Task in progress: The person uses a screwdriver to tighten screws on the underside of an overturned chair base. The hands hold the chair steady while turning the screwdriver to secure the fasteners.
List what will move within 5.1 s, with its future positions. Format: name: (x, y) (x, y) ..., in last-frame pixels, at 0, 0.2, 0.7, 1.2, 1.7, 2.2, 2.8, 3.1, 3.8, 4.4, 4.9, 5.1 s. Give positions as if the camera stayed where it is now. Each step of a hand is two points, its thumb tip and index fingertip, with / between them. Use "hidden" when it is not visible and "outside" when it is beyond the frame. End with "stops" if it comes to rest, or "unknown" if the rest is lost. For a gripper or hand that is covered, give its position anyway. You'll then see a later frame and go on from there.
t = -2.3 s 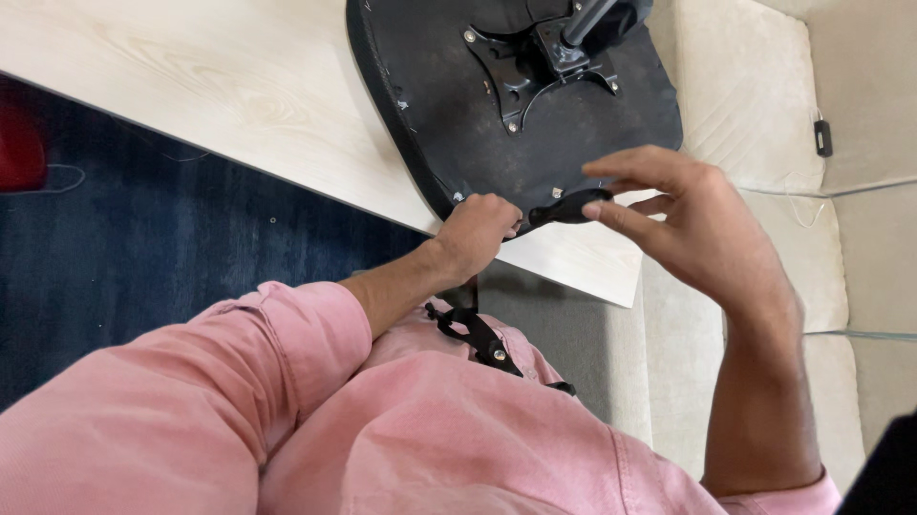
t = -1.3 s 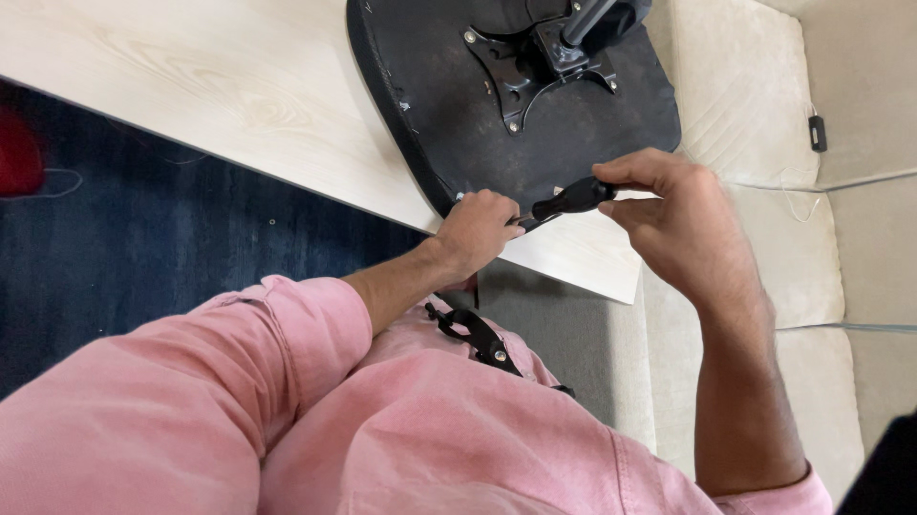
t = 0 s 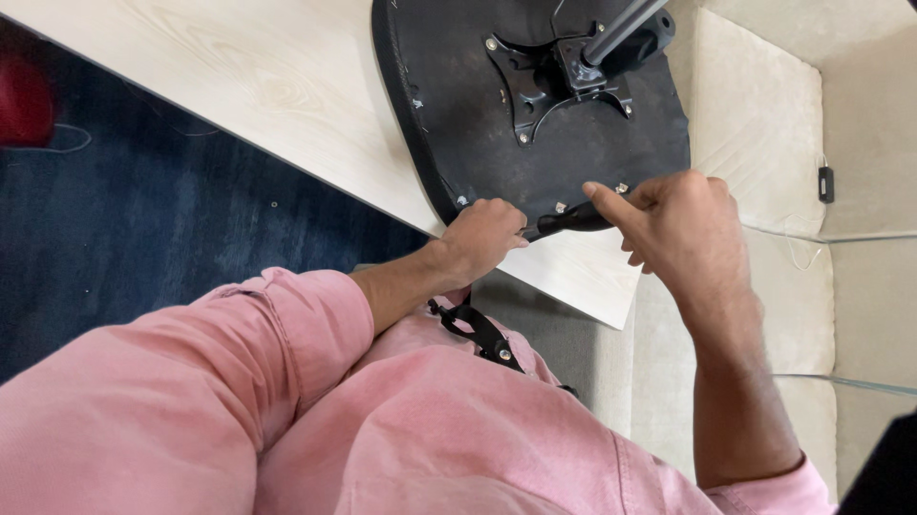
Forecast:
black-handled screwdriver: (570, 219) (568, 218) (569, 210) (571, 216) (570, 217) (565, 210) (566, 203) (566, 213) (573, 195) (567, 203) (570, 198) (570, 193)
left hand: (529, 247)/(511, 238) (531, 246)/(511, 241) (525, 236)/(518, 230) (535, 241)/(529, 227) (549, 237)/(554, 208) (565, 232)/(563, 202) (566, 225)/(567, 197) (571, 237)/(571, 197) (572, 216)/(574, 185) (577, 232)/(580, 186) (577, 223)/(575, 186) (580, 219)/(581, 176)
right hand: (590, 192)/(625, 229) (588, 179)/(616, 233) (585, 186)/(617, 214) (594, 199)/(611, 200) (603, 223)/(596, 184) (585, 191)/(604, 191) (590, 191)/(600, 176) (589, 206)/(609, 193) (580, 204)/(589, 159) (602, 206)/(605, 175) (599, 192)/(611, 170) (599, 195)/(611, 164)

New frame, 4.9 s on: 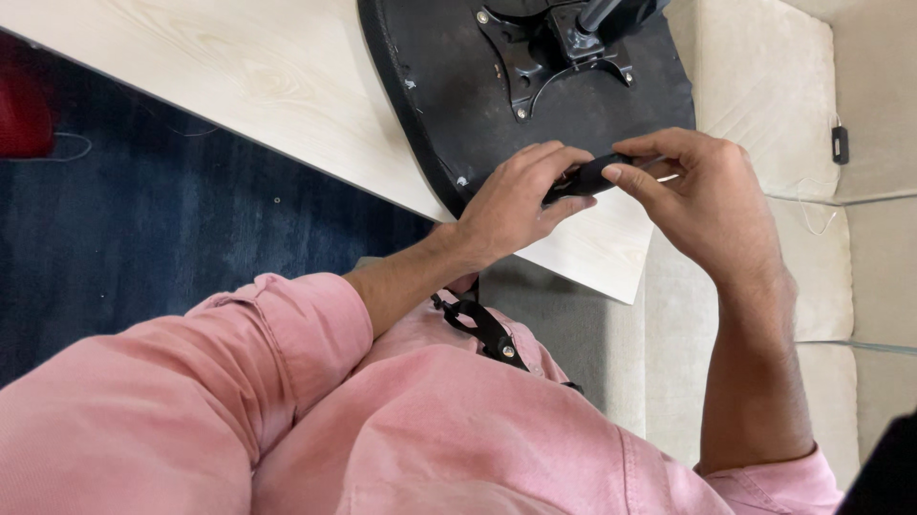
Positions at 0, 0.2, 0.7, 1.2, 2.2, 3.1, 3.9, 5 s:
black-handled screwdriver: (582, 179) (582, 174) (582, 174) (581, 186) (581, 188) (584, 180) (581, 193) (579, 198)
left hand: (589, 205)/(587, 166) (592, 200)/(593, 156) (592, 198)/(592, 154) (574, 209)/(582, 175) (578, 214)/(577, 187) (579, 205)/(577, 175) (578, 218)/(589, 188) (596, 228)/(572, 186)
right hand: (613, 172)/(625, 148) (613, 175)/(624, 142) (612, 178)/(619, 127) (602, 198)/(612, 160) (610, 196)/(609, 156) (612, 194)/(617, 153) (613, 194)/(626, 158) (607, 194)/(599, 167)

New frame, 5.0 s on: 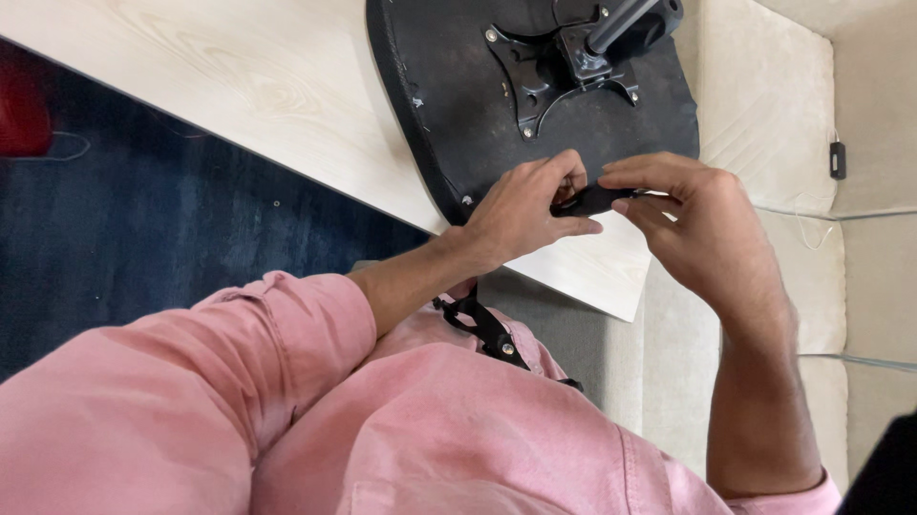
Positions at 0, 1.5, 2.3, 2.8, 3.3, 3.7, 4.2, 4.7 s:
black-handled screwdriver: (582, 202) (588, 202) (586, 203) (590, 196) (599, 190) (595, 186) (589, 194) (591, 198)
left hand: (598, 232)/(575, 190) (585, 227)/(579, 209) (582, 223)/(587, 207) (592, 215)/(594, 180) (582, 206)/(588, 179) (593, 210)/(588, 170) (588, 219)/(596, 186) (593, 220)/(593, 183)
right hand: (611, 199)/(602, 172) (615, 216)/(610, 179) (609, 192)/(625, 184) (611, 184)/(625, 176) (630, 210)/(620, 175) (621, 186)/(629, 159) (610, 197)/(616, 169) (623, 206)/(596, 172)

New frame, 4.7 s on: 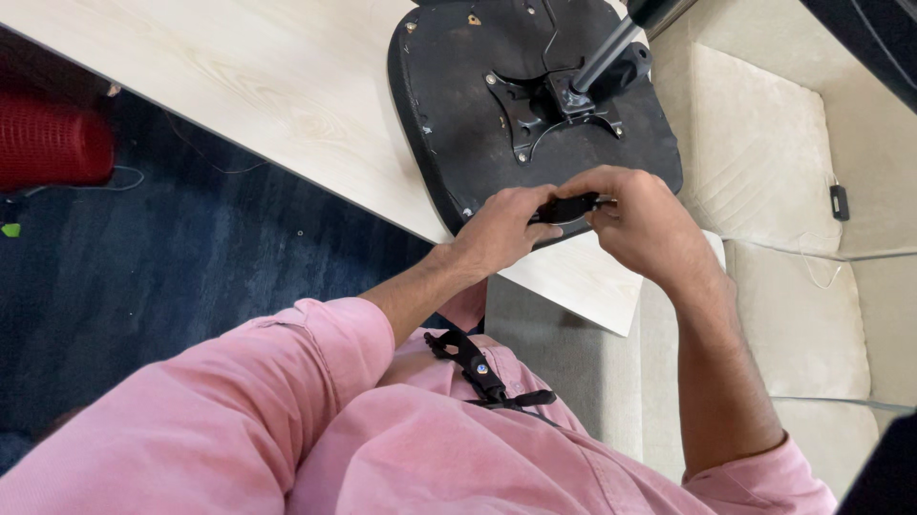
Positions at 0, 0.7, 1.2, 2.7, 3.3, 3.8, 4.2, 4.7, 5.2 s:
black-handled screwdriver: (559, 210) (554, 213) (555, 210) (553, 223) stops
left hand: (566, 234)/(565, 200) (575, 229)/(558, 196) (559, 230)/(558, 195) (558, 243)/(553, 218) (546, 245)/(548, 231) (503, 248)/(502, 250) (507, 247)/(499, 252) (504, 252)/(495, 249) (494, 250)/(497, 247)
right hand: (583, 213)/(557, 183) (563, 197)/(582, 209) (566, 197)/(596, 206) (566, 217)/(587, 212) (567, 223)/(592, 210) (559, 198)/(589, 242) (583, 225)/(569, 191) (569, 196)/(613, 230) (563, 232)/(556, 198)

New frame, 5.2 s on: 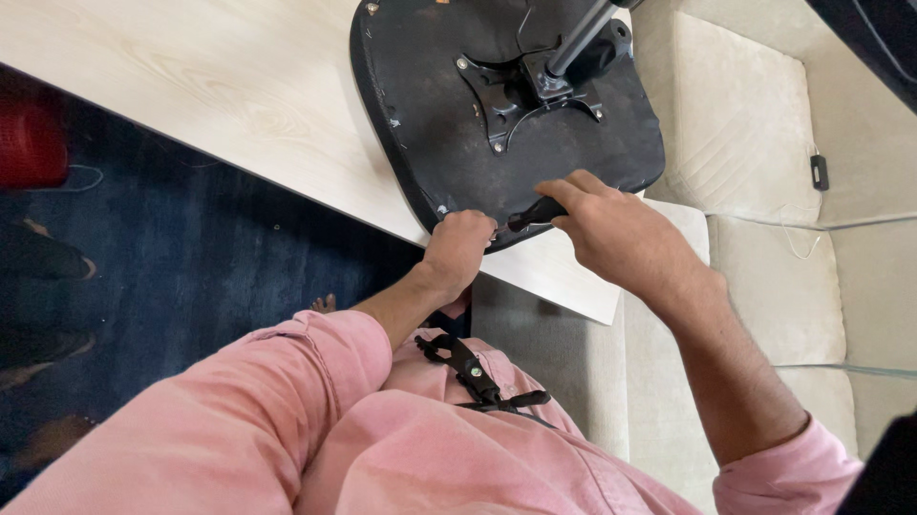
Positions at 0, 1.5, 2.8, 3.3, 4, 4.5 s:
black-handled screwdriver: (537, 213) (525, 217) (519, 219) (524, 210) (526, 205) (524, 198)
right hand: (554, 225)/(546, 188) (534, 209)/(572, 214) (529, 182)/(571, 224) (530, 178)/(567, 218) (528, 190)/(556, 175) (526, 198)/(547, 183)

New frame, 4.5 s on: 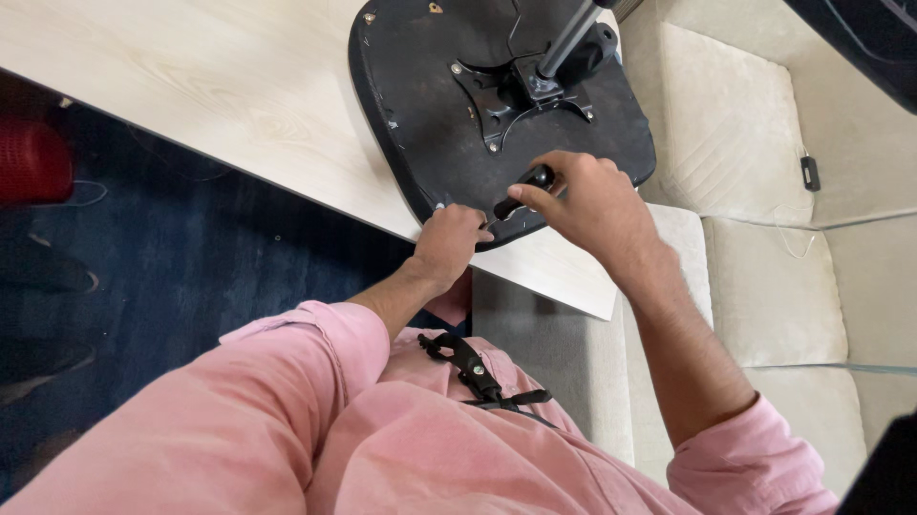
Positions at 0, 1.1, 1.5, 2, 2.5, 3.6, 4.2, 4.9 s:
black-handled screwdriver: (517, 195) (519, 197) (520, 199) (517, 190) (516, 185) (518, 221) stops
left hand: (493, 235)/(476, 238) (494, 228)/(483, 225) (494, 225)/(487, 225) (495, 225)/(486, 224) (500, 224)/(493, 223) (524, 241)/(518, 210) (521, 236)/(519, 201) (522, 234)/(525, 203)
right hand: (520, 194)/(540, 179) (539, 198)/(529, 170) (519, 191)/(534, 169) (526, 190)/(541, 161) (529, 175)/(543, 153) (533, 198)/(549, 199) (537, 199)/(559, 186) (525, 212)/(539, 194)

